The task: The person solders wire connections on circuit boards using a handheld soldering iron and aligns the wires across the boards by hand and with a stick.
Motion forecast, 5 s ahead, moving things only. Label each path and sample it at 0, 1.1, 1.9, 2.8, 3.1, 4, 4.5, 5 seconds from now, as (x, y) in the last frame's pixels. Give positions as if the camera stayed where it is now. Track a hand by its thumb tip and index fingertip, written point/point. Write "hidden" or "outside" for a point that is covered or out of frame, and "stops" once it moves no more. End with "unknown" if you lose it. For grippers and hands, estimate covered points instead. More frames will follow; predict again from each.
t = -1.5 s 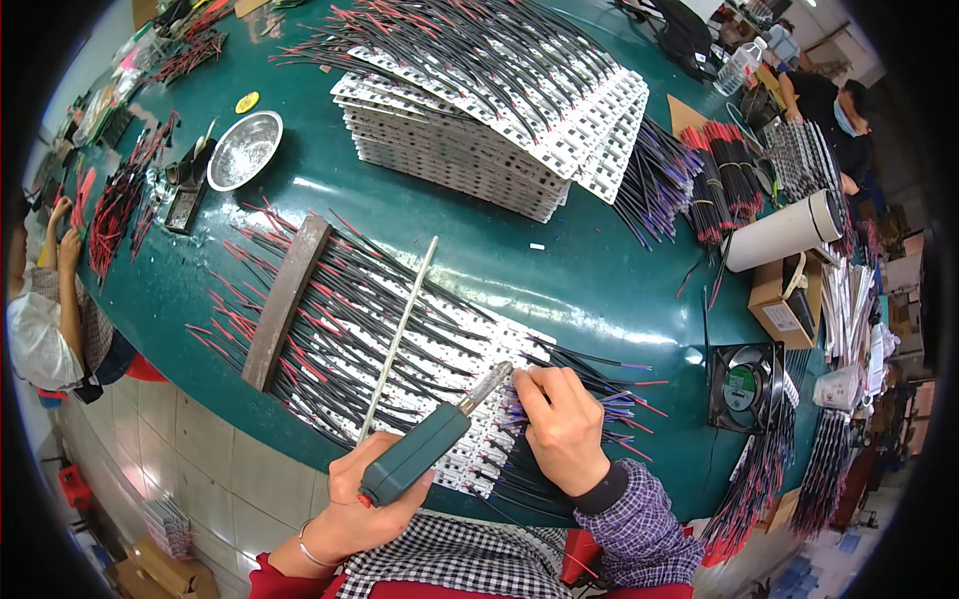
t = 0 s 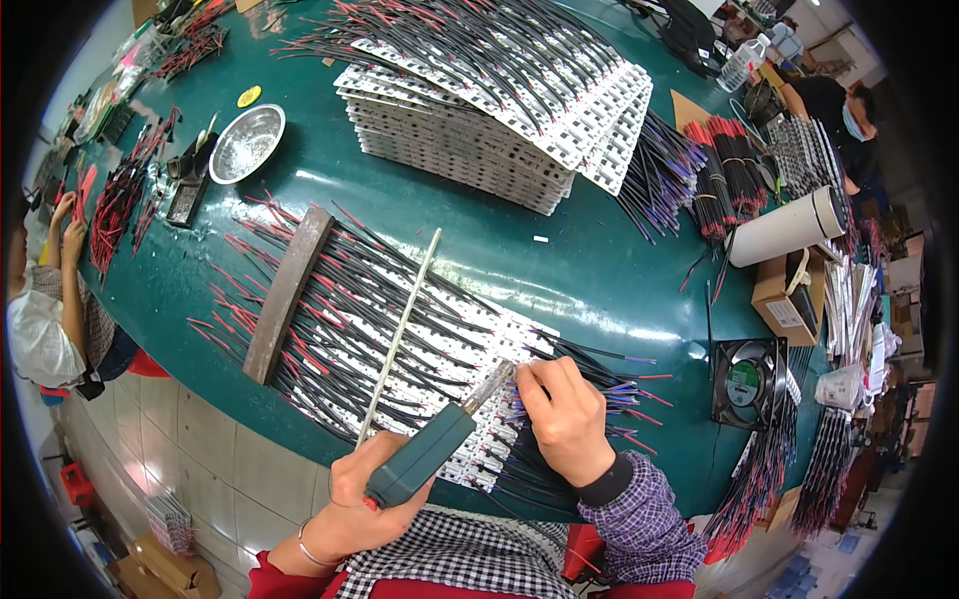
teal handheld soldering iron: (436, 439) (407, 442) (423, 447) (413, 451) (418, 449) (410, 450) (393, 453) (431, 448)
left hand: (429, 475)/(420, 460) (413, 485)/(404, 460) (422, 488)/(415, 465) (415, 486)/(408, 469) (414, 488)/(409, 470) (409, 491)/(402, 476) (402, 493)/(391, 470) (425, 486)/(417, 473)
right hand: (531, 395)/(526, 371) (542, 407)/(524, 375) (538, 409)/(519, 383) stops

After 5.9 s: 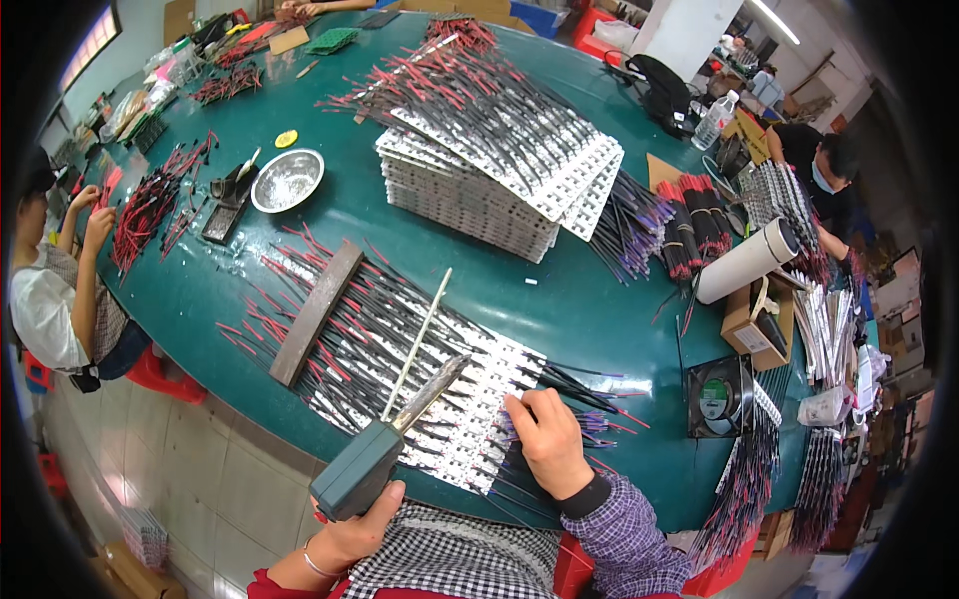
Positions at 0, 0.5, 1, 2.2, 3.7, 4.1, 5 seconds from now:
teal handheld soldering iron: (376, 451) (365, 442) (352, 432) (404, 416) (403, 406) (417, 411) (411, 411)
handful of purple-tipped black wires: (562, 427) (672, 402) (650, 218) (636, 242) (662, 269) (652, 288) (655, 316)
left hand: (395, 493)/(389, 462) (388, 480)/(376, 447) (369, 463)/(354, 435) (415, 462)/(408, 439) (416, 461)/(403, 430) (420, 467)/(428, 441) (422, 468)/(424, 442)
right hand: (521, 423)/(514, 397) (682, 366)/(671, 353) (630, 217)/(641, 208) (619, 257)/(629, 249) (651, 257)/(653, 257) (650, 274)/(649, 270) (645, 286)/(640, 294)

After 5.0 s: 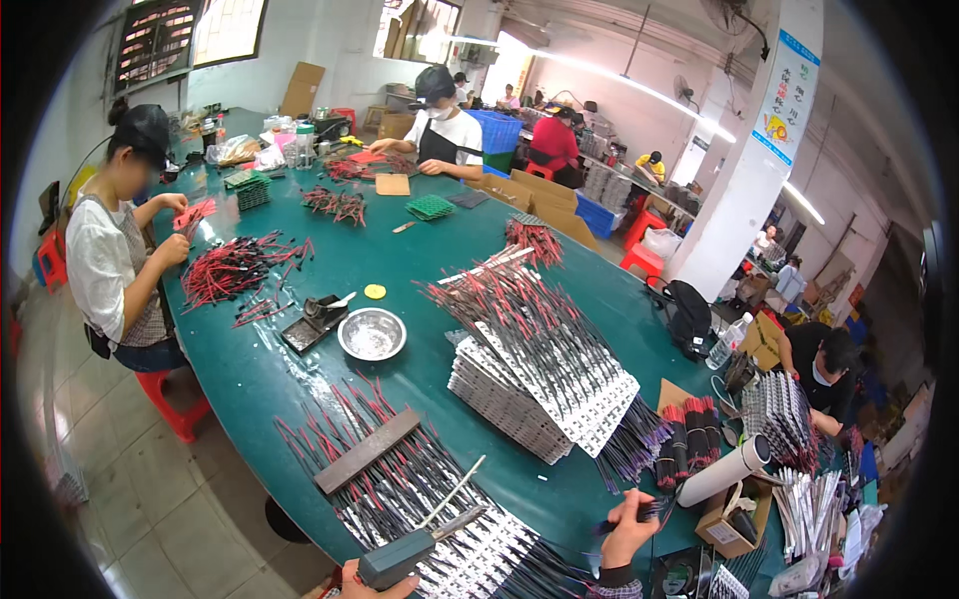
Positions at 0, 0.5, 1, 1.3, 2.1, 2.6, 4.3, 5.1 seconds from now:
teal handheld soldering iron: (415, 547) (411, 549) (409, 549) (383, 543) (395, 549) (384, 557) (414, 587) (406, 588)
handful of purple-tipped black wires: (635, 514) (629, 519) (631, 522) (629, 519) (629, 509) (605, 503) (532, 590) (529, 591)
left hand: (410, 590)/(418, 573) outside/(415, 573) (402, 591)/(416, 576) (395, 576)/(394, 566) (403, 583)/(397, 563) (392, 592)/(389, 579) outside/(407, 592) outside/(400, 597)
right hand: (632, 490)/(627, 496) (630, 498)/(621, 503) (630, 502)/(621, 507) (619, 499)/(620, 500) (620, 501)/(619, 500) (571, 520)/(576, 522) (496, 583)/(497, 567) (497, 583)/(498, 567)

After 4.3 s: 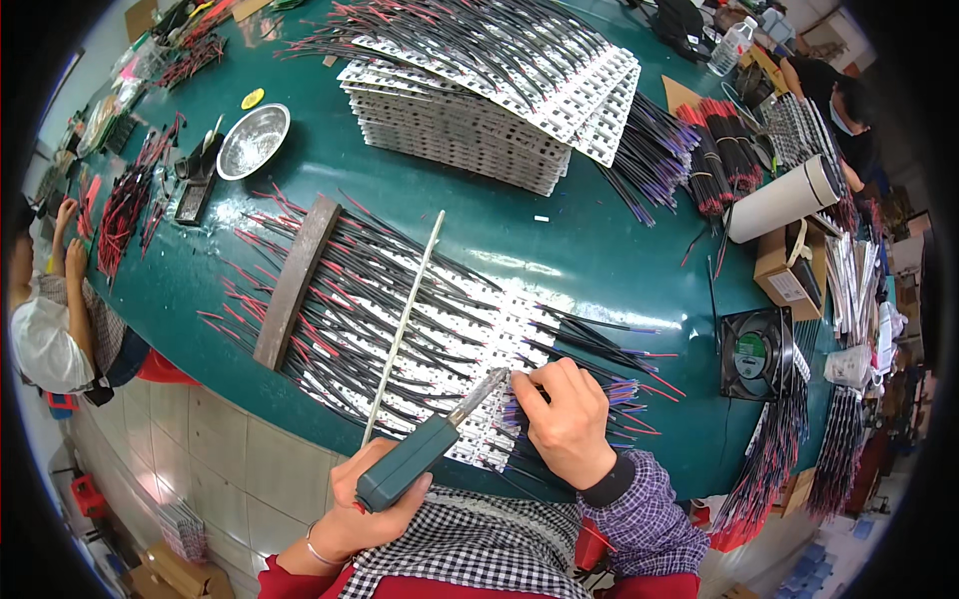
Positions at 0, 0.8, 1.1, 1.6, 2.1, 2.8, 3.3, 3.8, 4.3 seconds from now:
teal handheld soldering iron: (426, 445) (415, 453) (425, 452) (433, 454) (402, 463) (417, 464) (426, 462) (419, 467) (419, 467)
handful of purple-tipped black wires: (575, 401) (572, 404) (574, 404) (572, 408) (574, 421) stops
left hand: (425, 481)/(419, 457) (417, 485)/(411, 471) (422, 486)/(416, 468) (421, 490)/(414, 467) (412, 495)/(404, 473) (416, 497)/(408, 475) (421, 499)/(411, 480) stops
right hand: (527, 400)/(520, 377) (528, 400)/(521, 378) (527, 403)/(519, 380) (523, 404)/(519, 381) (539, 419)/(525, 382) (541, 423)/(516, 389) (527, 416)/(514, 391) stops

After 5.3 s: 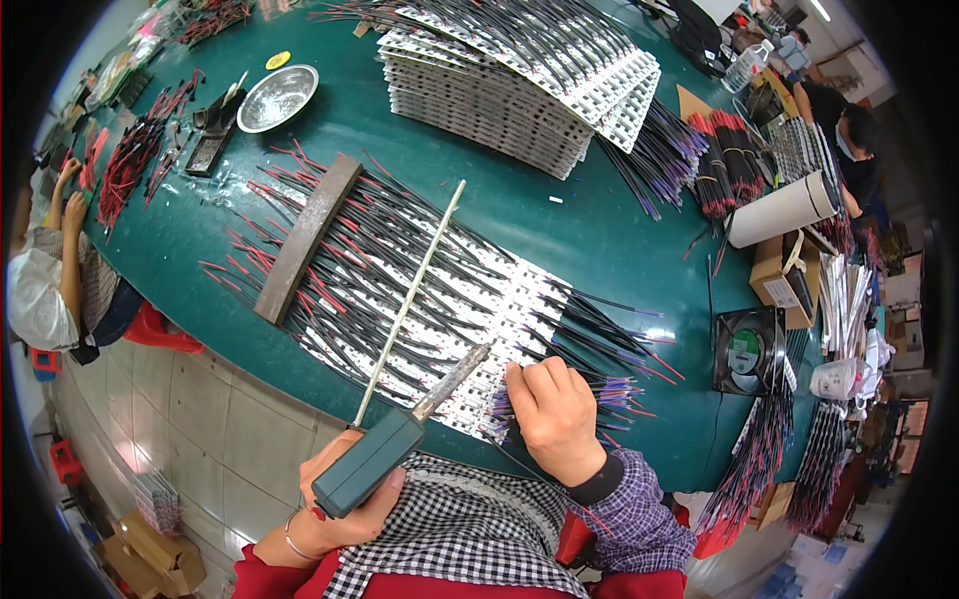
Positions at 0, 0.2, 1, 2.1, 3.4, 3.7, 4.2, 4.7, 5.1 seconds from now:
teal handheld soldering iron: (390, 442) (393, 442) (410, 443) (406, 446) (384, 449) (391, 451) (408, 457) (409, 460) (401, 462)
handful of purple-tipped black wires: (563, 400) (566, 402) (560, 407) (559, 406) (556, 425) (550, 425) stops
left hand: (397, 479)/(391, 458) (400, 478)/(395, 455) (403, 480)/(398, 456) (402, 482)/(397, 464) (388, 492)/(383, 466) (390, 493)/(385, 468) (399, 493)/(394, 473) (398, 493)/(391, 481) (394, 496)/(387, 480)
right hand: (519, 393)/(516, 374) (527, 403)/(519, 371) (519, 406)/(509, 380) (517, 404)/(510, 381) (526, 423)/(518, 382) (517, 416)/(508, 383) (509, 421)/(502, 395) stops

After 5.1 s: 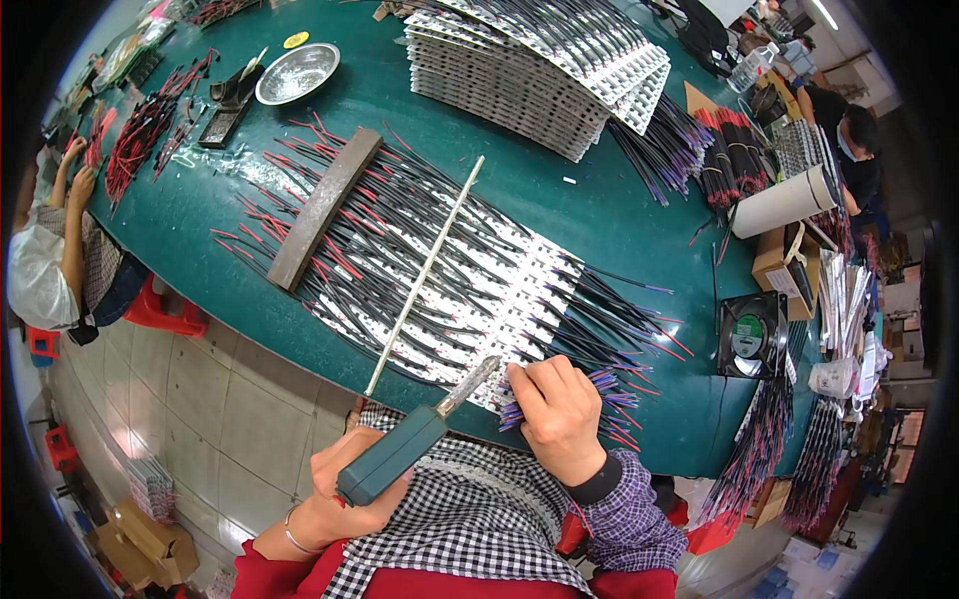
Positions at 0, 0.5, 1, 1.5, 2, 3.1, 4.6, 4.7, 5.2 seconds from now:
teal handheld soldering iron: (412, 436) (425, 432) (416, 434) (426, 439) (301, 467) (392, 441) (406, 446) (408, 447) (417, 451)
handful of purple-tipped black wires: (559, 398) (559, 399) (557, 400) (557, 402) (554, 405) (555, 415) stops
left hand: (404, 472)/(398, 453) (410, 467)/(404, 454) (405, 470)/(399, 450) (408, 477)/(400, 460) (320, 481)/(312, 460) (392, 483)/(387, 456) (396, 482)/(389, 466) (397, 482)/(391, 466) (398, 491)/(389, 474)
right hand: (522, 392)/(518, 369) (520, 391)/(518, 370) (520, 393)/(516, 369) (517, 395)/(515, 371) (521, 398)/(516, 374) (521, 415)/(507, 383) (525, 416)/(506, 383) (526, 416)/(507, 384) (515, 414)/(506, 387)

